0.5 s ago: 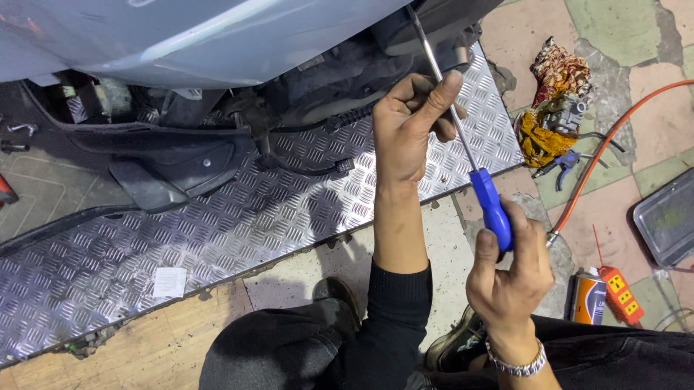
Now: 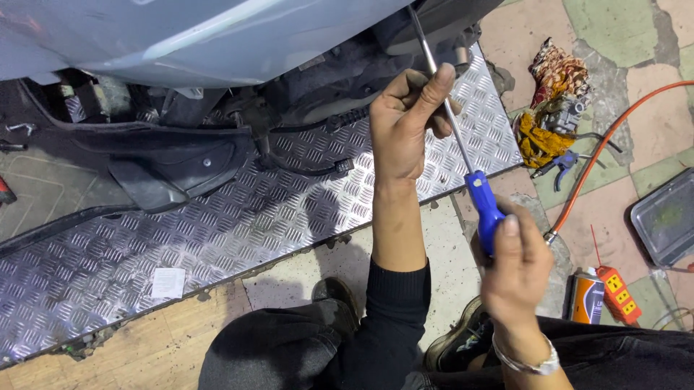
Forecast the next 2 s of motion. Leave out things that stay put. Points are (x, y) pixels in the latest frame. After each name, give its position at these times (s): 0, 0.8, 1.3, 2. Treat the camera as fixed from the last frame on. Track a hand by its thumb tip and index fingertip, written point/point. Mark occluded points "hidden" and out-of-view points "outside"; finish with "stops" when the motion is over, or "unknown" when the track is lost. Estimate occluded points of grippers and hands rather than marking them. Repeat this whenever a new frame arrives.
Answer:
long screwdriver with blue handle: (464, 155) (471, 152) (544, 176) (504, 206)
left hand: (441, 79)/(439, 94) (442, 76)/(443, 90) (504, 158)/(486, 140) (420, 114)/(413, 89)
right hand: (505, 220)/(482, 202) (490, 197)/(483, 188) (585, 228)/(581, 218) (547, 236)/(538, 220)

